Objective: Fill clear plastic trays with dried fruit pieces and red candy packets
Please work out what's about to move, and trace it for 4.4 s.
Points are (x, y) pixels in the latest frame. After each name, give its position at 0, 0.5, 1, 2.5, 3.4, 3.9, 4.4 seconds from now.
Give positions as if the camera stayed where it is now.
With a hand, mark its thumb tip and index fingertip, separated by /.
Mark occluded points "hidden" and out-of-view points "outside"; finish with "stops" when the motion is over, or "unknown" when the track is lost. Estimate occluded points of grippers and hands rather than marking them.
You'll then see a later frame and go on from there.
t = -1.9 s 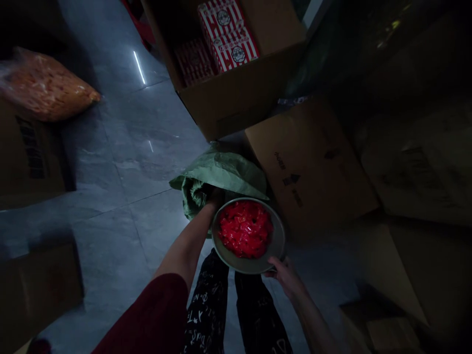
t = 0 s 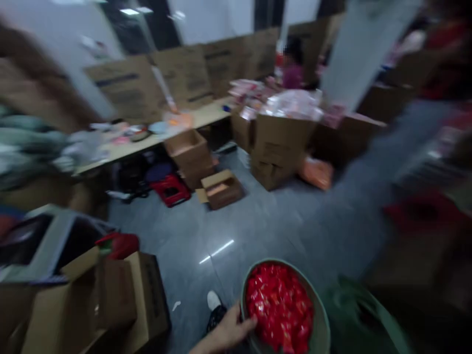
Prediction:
green bowl of red candy packets: (284, 310) (151, 219) (99, 178) (116, 144) (117, 140) stops
right hand: (316, 346)/(315, 345) (154, 214)/(158, 213) (104, 168)/(114, 174) unknown

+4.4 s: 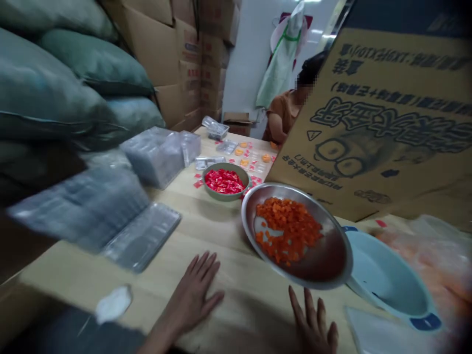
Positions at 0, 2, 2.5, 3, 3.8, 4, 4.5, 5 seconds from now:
clear plastic compartment tray: hidden (88, 208) (102, 207) (144, 269) (299, 310) stops
pinch of diced orange fruit: hidden hidden hidden hidden hidden hidden (288, 250) (328, 312)
left hand: (220, 289)/(224, 263) (116, 200)/(89, 205) (101, 203)/(89, 207) (142, 268)/(147, 268) (279, 243)/(280, 237) (274, 246)/(274, 241) (295, 247)/(292, 248) (338, 314)/(336, 314)

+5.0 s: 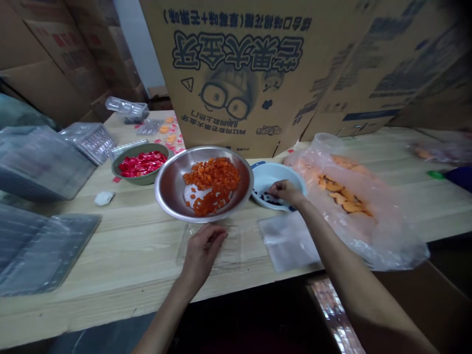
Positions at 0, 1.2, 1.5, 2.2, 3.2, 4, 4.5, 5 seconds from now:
few diced orange fruit pieces: hidden (208, 196) (202, 189) (223, 246) (227, 249) stops
left hand: (224, 233)/(226, 234) (208, 202)/(208, 201) (204, 190)/(201, 189) (216, 250)/(214, 249) (219, 267)/(224, 261) (138, 170)/(140, 168) (154, 176)/(152, 173) (141, 181)/(141, 185)
right hand: (265, 191)/(272, 193) (217, 198)/(212, 198) (201, 194)/(203, 192) (233, 248)/(228, 250) (235, 251)/(228, 232) unknown

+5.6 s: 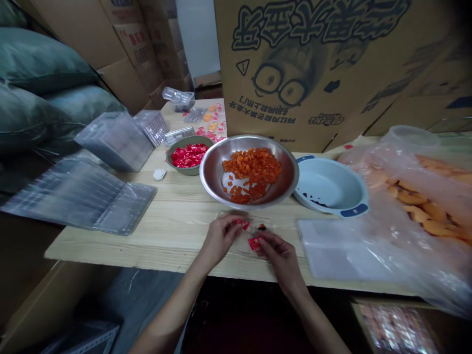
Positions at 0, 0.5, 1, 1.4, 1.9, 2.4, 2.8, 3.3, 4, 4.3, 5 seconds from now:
clear plastic compartment tray: (242, 232) (242, 232) (243, 229) (241, 228) (240, 227) (242, 230) (242, 230) (242, 230) (240, 228) (245, 232) (253, 239)
pale orange dried fruit slices: hidden hidden hidden hidden hidden hidden (267, 241) (242, 233) (221, 220) (221, 229) (224, 248)
left hand: (241, 225)/(247, 223) (251, 239)/(254, 232) (235, 235)/(241, 226) (241, 239)/(245, 236) (241, 245)/(248, 235) unknown
right hand: (260, 240)/(257, 236) (257, 245)/(260, 248) (258, 254)/(255, 246) (267, 258)/(259, 250) unknown

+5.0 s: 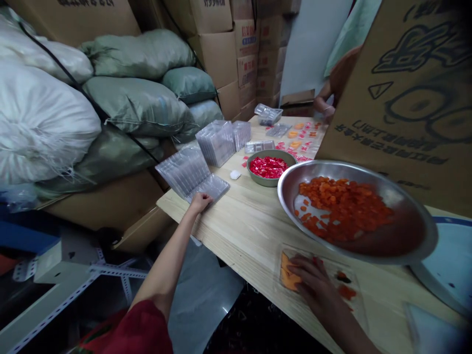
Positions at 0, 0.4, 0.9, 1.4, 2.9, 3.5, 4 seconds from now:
clear plastic tray lid: (211, 190) (211, 191) (211, 190) (211, 191) (287, 277) (288, 275) (253, 222)
left hand: (214, 198)/(210, 202) (210, 202)/(211, 201) (213, 198)/(210, 202) (206, 195)/(208, 193) (318, 337)/(304, 328) (293, 307)/(292, 315) (251, 215)/(251, 217)
right hand: (299, 280)/(287, 270) (297, 281)/(285, 271) (297, 280)/(284, 269) (298, 279)/(291, 263) (311, 276)/(269, 252) (303, 266)/(269, 260) (257, 216)/(260, 212)

